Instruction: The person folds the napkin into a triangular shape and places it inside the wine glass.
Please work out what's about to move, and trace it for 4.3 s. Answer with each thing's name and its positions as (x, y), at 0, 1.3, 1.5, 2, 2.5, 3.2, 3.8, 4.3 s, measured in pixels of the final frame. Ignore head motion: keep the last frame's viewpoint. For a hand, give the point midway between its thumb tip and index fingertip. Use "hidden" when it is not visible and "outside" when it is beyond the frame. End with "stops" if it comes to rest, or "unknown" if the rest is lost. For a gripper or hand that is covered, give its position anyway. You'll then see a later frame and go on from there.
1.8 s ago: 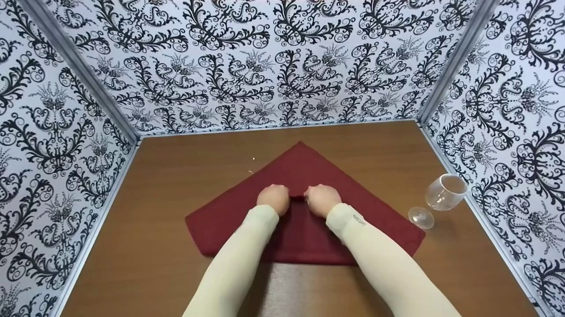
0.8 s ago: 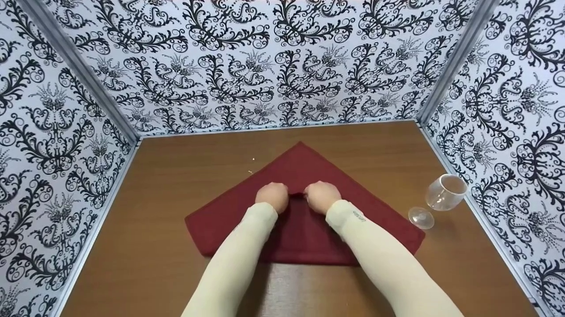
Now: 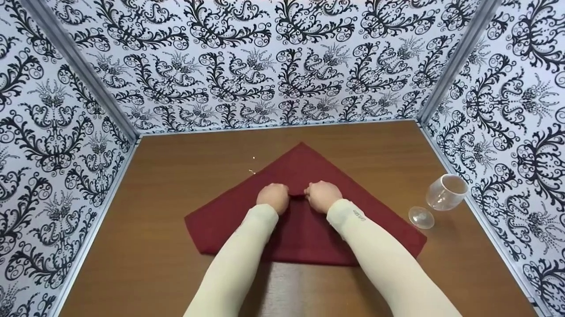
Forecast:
dark red cloth napkin: (300, 215) (301, 216) (301, 220) (300, 223) (300, 225) (299, 229) (300, 232) (300, 234)

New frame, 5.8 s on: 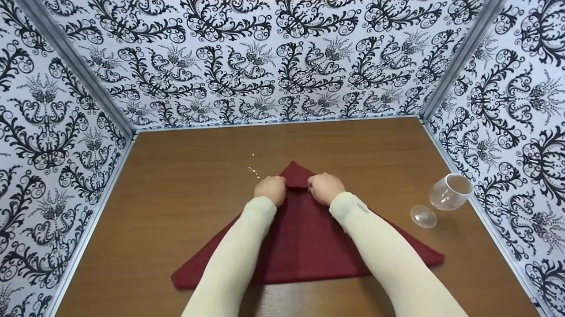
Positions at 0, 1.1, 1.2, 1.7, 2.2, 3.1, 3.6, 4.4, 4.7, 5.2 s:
dark red cloth napkin: (300, 235) (300, 229) (300, 228) (299, 226) (300, 226) (299, 218) (295, 203) (294, 198) (292, 190) (290, 186)
left hand: (284, 188) (286, 173) (286, 170) (282, 169) (295, 208) (295, 216) (290, 201) (293, 214) (291, 204) (288, 199)
right hand: (311, 192) (311, 172) (311, 169) (311, 171) (313, 205) (315, 212) (311, 197) (312, 212) (309, 202) (307, 198)

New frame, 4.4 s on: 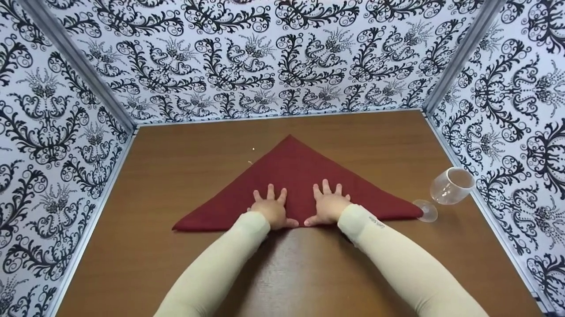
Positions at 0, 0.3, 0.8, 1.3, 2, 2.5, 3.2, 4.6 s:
dark red cloth napkin: (294, 192) (292, 184) (290, 180) stops
left hand: (293, 208) (291, 198) (288, 193) (269, 196) (237, 198) (228, 200) (225, 199) (257, 197)
right hand: (312, 206) (309, 196) (307, 192) (318, 191) (345, 191) (353, 191) (360, 187) (333, 190)

